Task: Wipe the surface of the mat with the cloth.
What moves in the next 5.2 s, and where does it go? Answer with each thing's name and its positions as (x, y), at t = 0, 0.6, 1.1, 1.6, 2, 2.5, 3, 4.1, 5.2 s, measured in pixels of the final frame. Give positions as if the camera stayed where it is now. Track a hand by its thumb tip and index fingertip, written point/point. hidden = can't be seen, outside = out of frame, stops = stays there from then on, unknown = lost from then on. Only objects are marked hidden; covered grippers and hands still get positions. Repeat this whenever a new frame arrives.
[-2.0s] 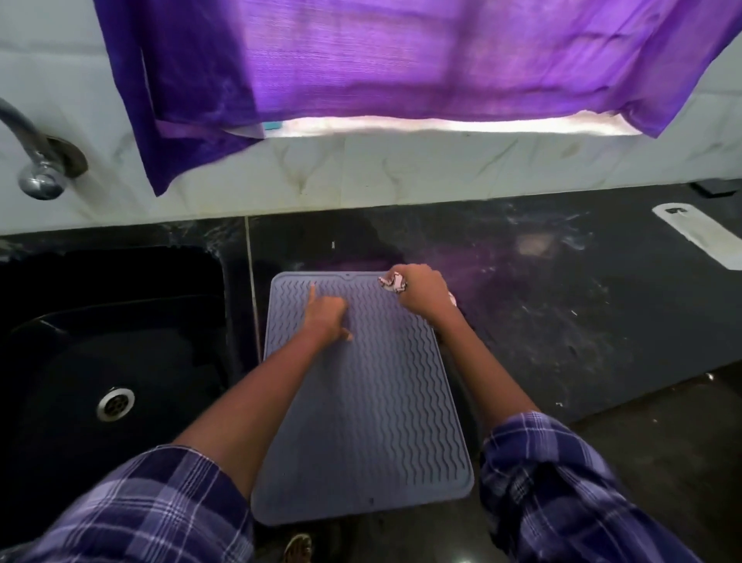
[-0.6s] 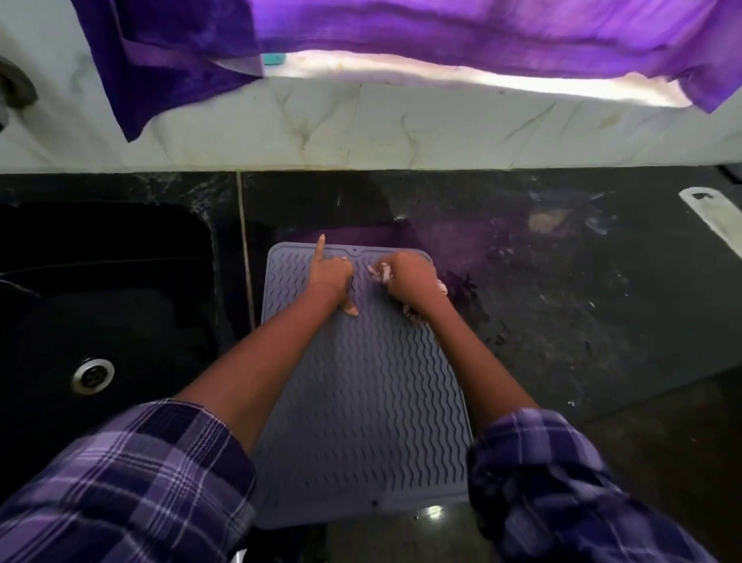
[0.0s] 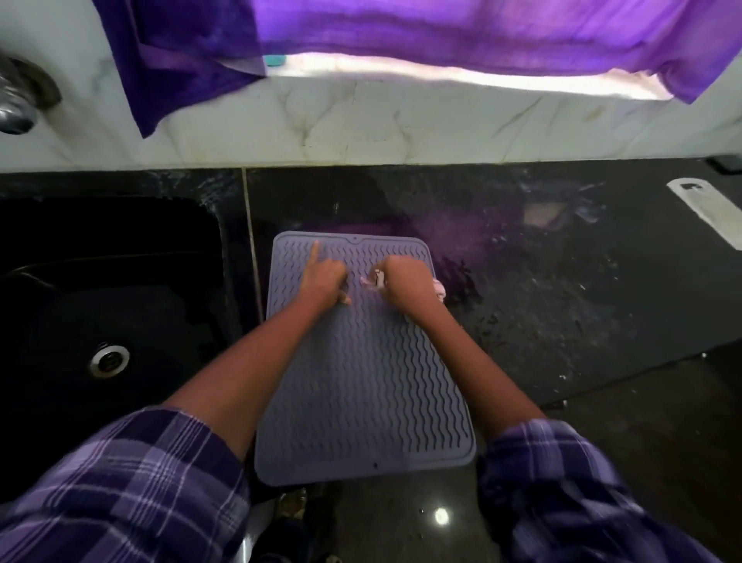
pink checkered cloth: (408, 286) (405, 349) (436, 362) (440, 392) (443, 458) (440, 254) (435, 279) (436, 306) (436, 438)
left hand: (349, 292)/(341, 279) (340, 307)/(333, 297) (361, 365)/(357, 329) (358, 366)/(355, 333) (362, 371)/(355, 335) (373, 293)/(364, 280) (379, 306)/(366, 266) (380, 303)/(362, 269) (371, 371)/(366, 334)
right hand: (375, 285)/(371, 282) (358, 358)/(352, 344) (394, 363)/(387, 347) (385, 386)/(383, 372) (409, 486)/(403, 468) (439, 254)/(421, 246) (401, 270)/(400, 268) (395, 300)/(396, 297) (435, 433)/(434, 429)

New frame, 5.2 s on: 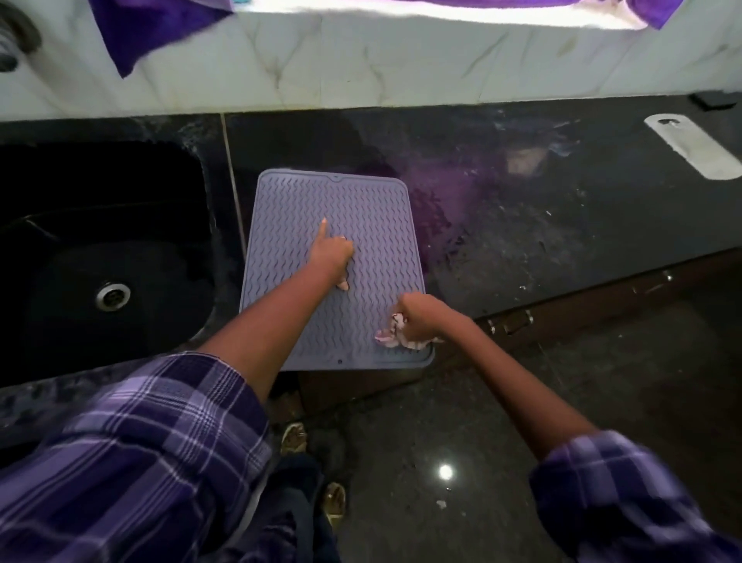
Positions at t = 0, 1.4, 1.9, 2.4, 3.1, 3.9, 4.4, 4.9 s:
pink checkered cloth: (401, 333) (446, 291) (446, 178) (417, 188) (395, 222) (406, 205) (407, 216) (382, 236)
left hand: (345, 286)/(341, 257) (350, 259)/(332, 244) (356, 218)/(348, 199) (352, 216)/(339, 194) (355, 214)/(337, 191) (353, 214)/(334, 191) (352, 213)/(335, 190) (347, 238)/(340, 226)
right hand: (399, 327)/(400, 328) (404, 283)/(395, 266) (417, 161)/(416, 152) (389, 180)/(382, 180) (378, 219)/(379, 218) (370, 200)/(368, 197) (367, 214)/(364, 210) (365, 225)/(367, 224)

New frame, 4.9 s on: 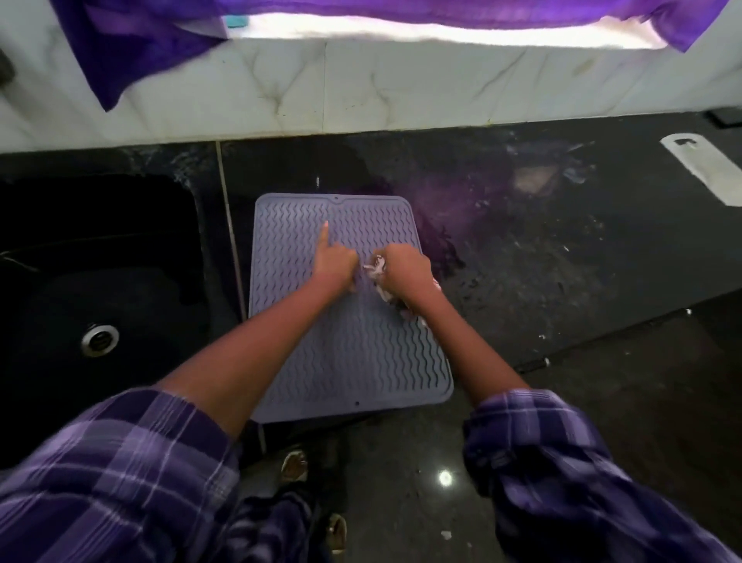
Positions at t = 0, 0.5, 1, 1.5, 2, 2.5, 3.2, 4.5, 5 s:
pink checkered cloth: (392, 284) (381, 354) (422, 288) (423, 210) (407, 210) (406, 226) (440, 276) (358, 405) (314, 405)
left hand: (353, 282)/(345, 267) (352, 299)/(344, 280) (358, 275)/(351, 251) (370, 267)/(360, 211) (374, 266)/(358, 227) (378, 264)/(357, 225) (376, 279)/(361, 256) (301, 319)/(295, 287) (295, 319)/(295, 287)
right hand: (373, 273)/(376, 269) (360, 367)/(360, 350) (413, 293)/(406, 283) (387, 201)/(382, 200) (399, 207)/(396, 204) (388, 209)/(388, 207) (406, 269)/(400, 262) (311, 424)/(303, 399) (278, 450)/(263, 435)

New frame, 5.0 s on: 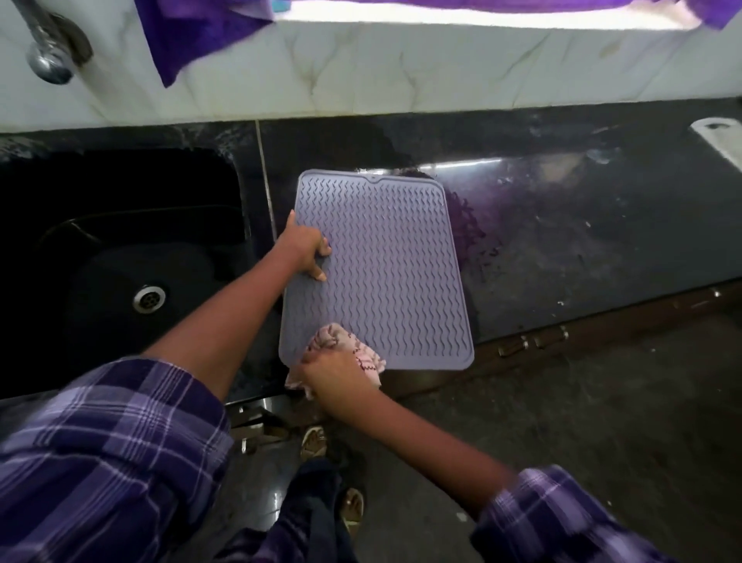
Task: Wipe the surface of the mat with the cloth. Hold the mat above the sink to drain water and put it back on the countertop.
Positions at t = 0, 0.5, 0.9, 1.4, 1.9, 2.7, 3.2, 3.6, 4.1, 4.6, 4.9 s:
gray ribbed drying mat: (373, 262) (374, 273) (370, 274) (376, 272) (377, 274) (377, 262) (340, 207) outside outside (2, 160) outside
pink checkered cloth: (342, 353) (395, 351) (509, 259) (526, 235) (538, 239) stops
left hand: (326, 277)/(325, 250) (318, 279)/(318, 267) (313, 247)/(314, 245) (343, 216)/(343, 219) (311, 240)/(311, 243) (305, 167)/(304, 165) (173, 65)/(186, 63) outside outside outside outside
right hand: (310, 384)/(297, 372) (389, 362)/(377, 348) (521, 239)/(526, 234) (513, 246)/(518, 234) (490, 221)/(490, 208) (434, 168)/(430, 170) (394, 50)/(391, 50) outside outside outside outside

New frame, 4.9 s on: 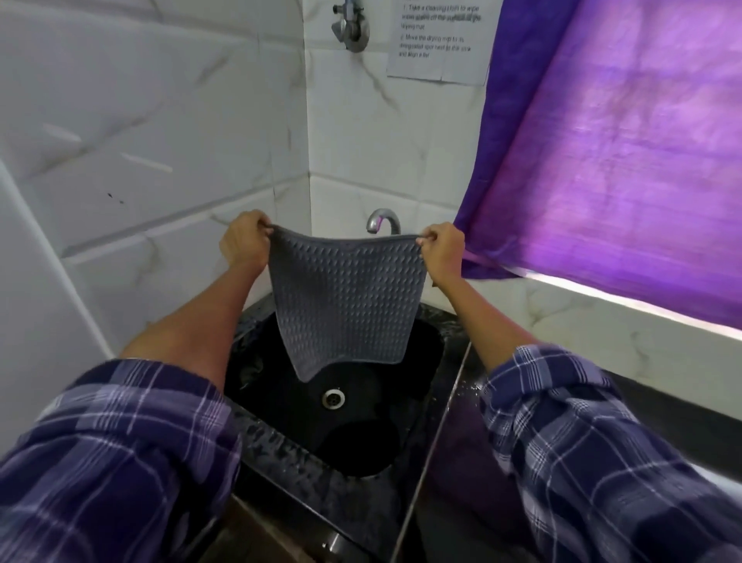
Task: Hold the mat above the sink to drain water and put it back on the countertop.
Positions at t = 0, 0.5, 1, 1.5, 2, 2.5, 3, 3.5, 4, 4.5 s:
gray ribbed drying mat: (345, 302) (415, 287) (554, 329) (565, 429) (525, 475) (524, 473) (525, 467) (538, 479) (533, 482) (529, 486)
left hand: (255, 231)/(263, 225) (320, 181)/(328, 175) (444, 208)/(452, 203) (479, 268)/(479, 264) (487, 420)/(481, 409) (477, 407)/(481, 398) (473, 439)/(475, 440) (445, 520)/(443, 510) (440, 515)/(438, 511) (440, 516)/(439, 514)
right hand: (424, 240)/(423, 240) (520, 201)/(519, 196) (724, 247)/(723, 238) (741, 328)/(736, 316) (587, 457)/(588, 446) (565, 437)/(570, 441) (560, 473)/(569, 480) outside outside outside

